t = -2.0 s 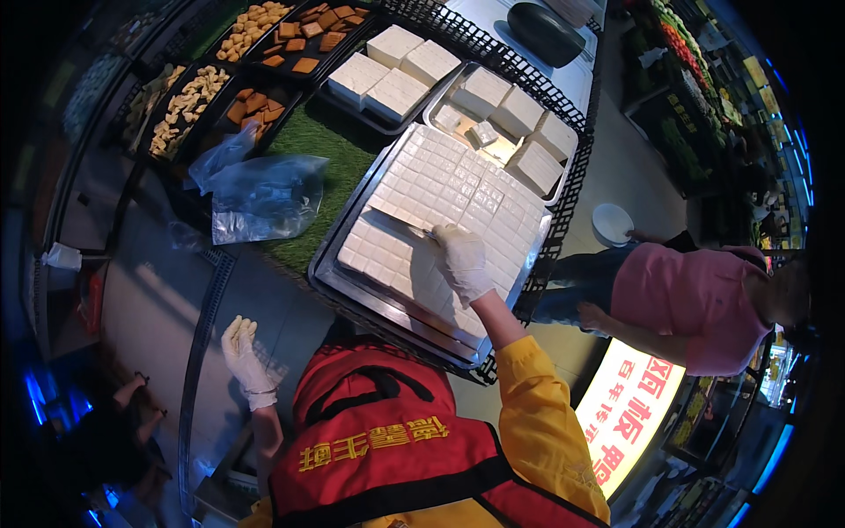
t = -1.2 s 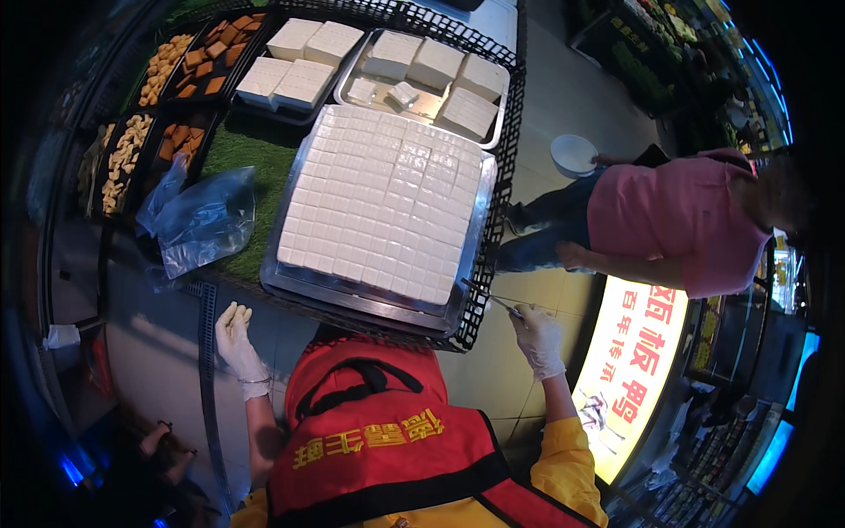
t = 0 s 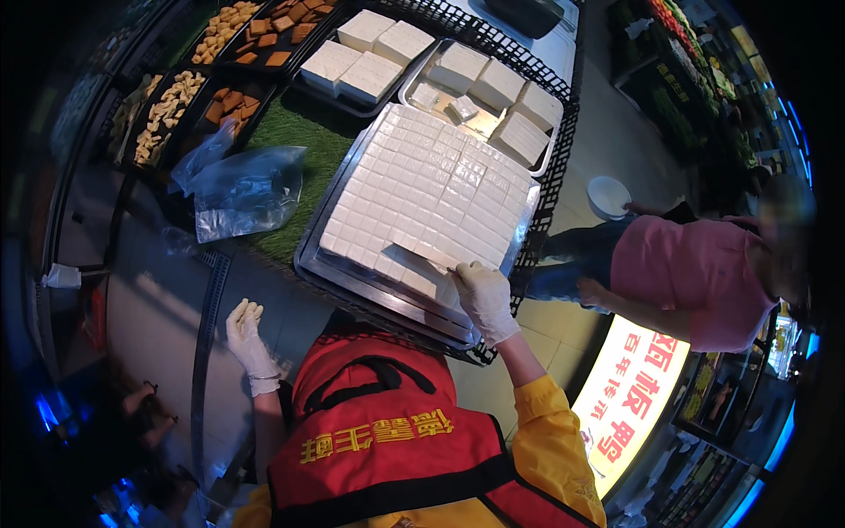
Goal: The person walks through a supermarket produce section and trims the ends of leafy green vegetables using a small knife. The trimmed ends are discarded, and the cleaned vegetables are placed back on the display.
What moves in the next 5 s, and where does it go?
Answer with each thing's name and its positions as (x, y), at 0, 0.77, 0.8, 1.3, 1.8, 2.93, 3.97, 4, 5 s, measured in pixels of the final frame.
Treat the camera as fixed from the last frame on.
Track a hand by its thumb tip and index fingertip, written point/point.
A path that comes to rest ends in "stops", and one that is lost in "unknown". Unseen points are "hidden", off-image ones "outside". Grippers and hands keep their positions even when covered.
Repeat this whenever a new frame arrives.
flat metal tofu spatula: (426, 253) (369, 203) (385, 195) (472, 289) (475, 298) hidden hidden hidden hidden
left hand: (248, 311)/(245, 301) (233, 314)/(229, 301) (234, 312)/(230, 299) (281, 301)/(276, 290) (322, 295)/(326, 284) (529, 513)/(529, 512) (565, 356)/(565, 356) (555, 355)/(555, 355) (622, 213)/(620, 215)
right hand: (454, 276)/(463, 277) (402, 238)/(408, 224) (415, 240)/(423, 221) (466, 326)/(484, 310) (486, 385)/(501, 379) (463, 486)/(461, 484) (614, 402)/(612, 403) (619, 396)/(616, 397) (644, 284)/(642, 286)

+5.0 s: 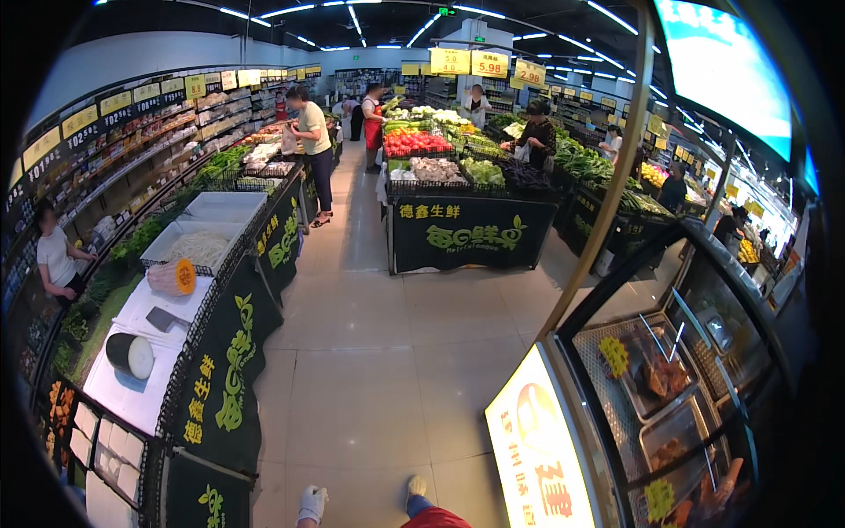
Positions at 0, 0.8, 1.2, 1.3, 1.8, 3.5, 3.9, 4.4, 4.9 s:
left hand: (324, 492)/(322, 495) (350, 357)/(341, 354) (414, 284)/(409, 286) (421, 290)/(417, 291) (474, 278)/(473, 279) (579, 263)/(576, 263) (625, 260)/(622, 261) (632, 269)/(631, 268) (660, 277)/(654, 279)
right hand: (471, 518)/(472, 520) (472, 423)/(473, 427) (483, 377)/(483, 382) (494, 369)/(492, 374) (543, 341)/(540, 343) (626, 313)/(624, 315) (672, 291)/(670, 293) (749, 318)/(751, 322) (753, 336)/(753, 339)

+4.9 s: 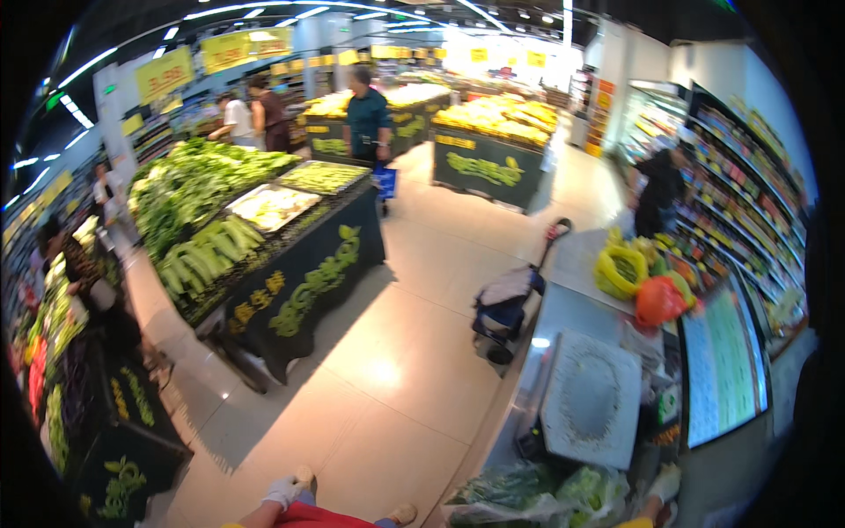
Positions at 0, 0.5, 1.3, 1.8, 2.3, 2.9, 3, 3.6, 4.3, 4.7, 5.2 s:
small curved knife: hidden hidden (209, 346) (171, 286) (166, 264) (172, 248) (174, 247) (168, 232) (180, 252) (186, 212) (177, 221)
broad green leaf with stem: hidden hidden hidden hidden hidden hidden hidden (166, 228) (182, 249) (185, 214) hidden
left hand: (304, 483)/(298, 485) (317, 483)/(314, 485) (200, 471)/(204, 476) (183, 474)/(188, 476) (131, 311)/(132, 313) (166, 262)/(163, 258) (165, 261)/(163, 259) (160, 235)/(163, 236) (158, 261)/(162, 254) (161, 256)/(162, 253) (152, 236)/(155, 236)
right hand: (668, 465)/(668, 465) outside/(579, 527) (200, 374)/(209, 369) (167, 303)/(169, 306) (160, 277)/(161, 280) (163, 257)/(165, 260) (165, 255)/(166, 258) (158, 239)/(161, 242) (173, 258)/(174, 255) (178, 223)/(182, 223) (169, 230)/(172, 230)

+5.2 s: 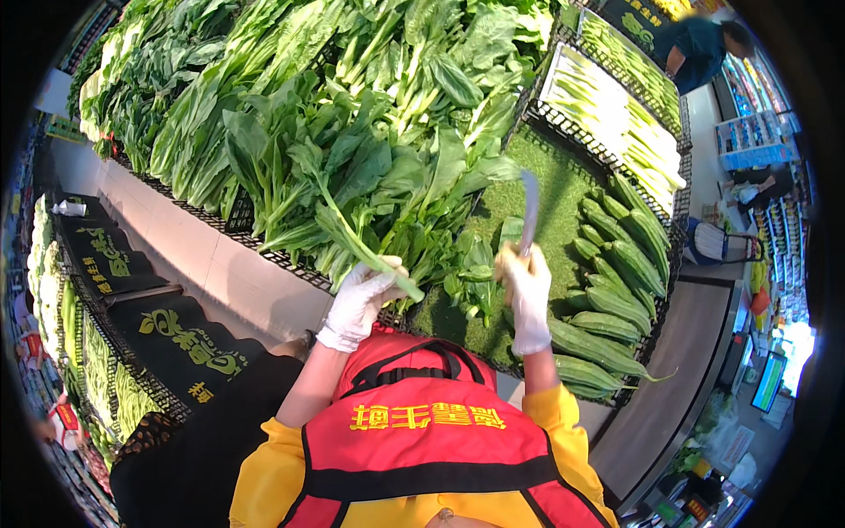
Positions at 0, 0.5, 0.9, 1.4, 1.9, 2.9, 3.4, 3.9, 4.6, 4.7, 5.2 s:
small curved knife: (529, 214) (494, 295) (480, 299) (508, 296) (505, 306) (508, 76) (521, 97) (569, 144) (569, 250) (553, 260) (516, 288)
slender leafy green stalk: (343, 228) (417, 281) (409, 292) (431, 223) (476, 204) hidden hidden hidden hidden hidden hidden
broad-leaved green sprig: hidden hidden hidden hidden hidden hidden (491, 78) (533, 51) (513, 88) stops
left hand: (389, 275)/(395, 262) (462, 289)/(461, 279) (457, 293)/(461, 290) (474, 304)/(468, 296) (479, 293)/(469, 291) (469, 158)/(457, 148) (452, 119)/(449, 121) (508, 91)/(500, 92) (403, 248)/(402, 256) (397, 285)/(394, 278) (391, 283)/(384, 276)
right hand: (504, 253)/(506, 244) (482, 330)/(494, 317) (470, 322)/(479, 316) (501, 324)/(497, 326) (493, 329)/(488, 331) (503, 103)/(513, 93) (509, 121)/(510, 118) (546, 168)/(549, 164) (548, 273)/(551, 268) (534, 285)/(536, 280) (498, 318)/(500, 309)

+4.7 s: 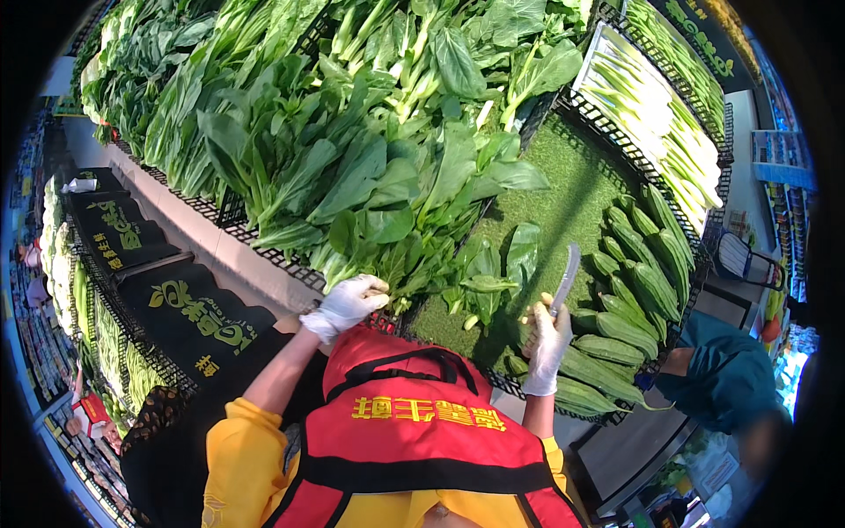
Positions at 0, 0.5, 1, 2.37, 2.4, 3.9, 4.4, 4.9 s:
small curved knife: (565, 280) (521, 306) (510, 299) (479, 314) (478, 314) (534, 307) (497, 297) (506, 316)
small leafy green stalk: (380, 240) (365, 237) (409, 268) (408, 299) (408, 299) hidden hidden hidden
large leafy green stalk: (442, 194) (442, 194) (442, 194) (442, 194) (442, 194) (442, 194) (426, 208) (466, 259)
left hand: (391, 293)/(388, 284) (387, 285)/(381, 277) (438, 297)/(441, 285) (449, 292)/(461, 295) (448, 292)/(459, 295) (379, 279)/(376, 263) (384, 277)/(379, 251) (455, 322)/(471, 298)
right hand: (540, 305)/(544, 298) (496, 335)/(500, 324) (474, 333)/(482, 318) (472, 331)/(478, 322) (472, 331)/(477, 323) (514, 330)/(516, 323) (481, 326)/(482, 318) (483, 341)/(487, 331)

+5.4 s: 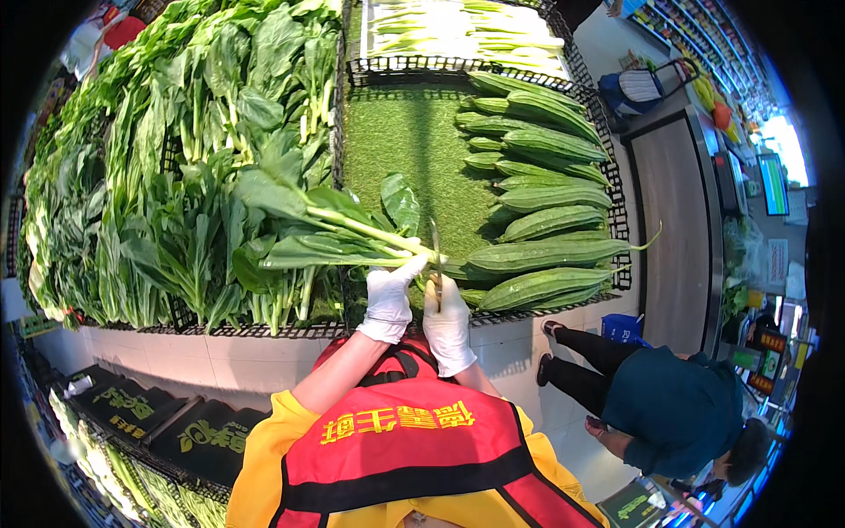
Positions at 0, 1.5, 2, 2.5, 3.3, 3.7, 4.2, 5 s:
small curved knife: (436, 253) hidden (360, 138) (335, 157) (348, 65) (424, 252) (434, 257) (421, 263)
large leafy green stalk: (337, 227) (347, 48) (290, 75) (290, 75) hidden hidden hidden hidden
long leafy green stalk: hidden (299, 217) (306, 194) (297, 162) (301, 78) hidden hidden hidden
thick leafy green stalk: hidden hidden hidden hidden (303, 246) (320, 255) (309, 268) (259, 274)
left hand: (419, 259)/(413, 242) (312, 278)/(296, 269) (312, 236)/(313, 252) (345, 267)/(319, 247) (317, 290)/(311, 277) (323, 290)/(341, 273) (371, 250)/(372, 235) (335, 260)/(342, 250)
right hand: (429, 286)/(435, 274) (353, 109)/(363, 86) (351, 172)/(354, 161) (330, 202)/(337, 187) (343, 112)/(345, 92) (420, 290)/(420, 272) (429, 296)/(433, 276) (416, 291)/(413, 290)

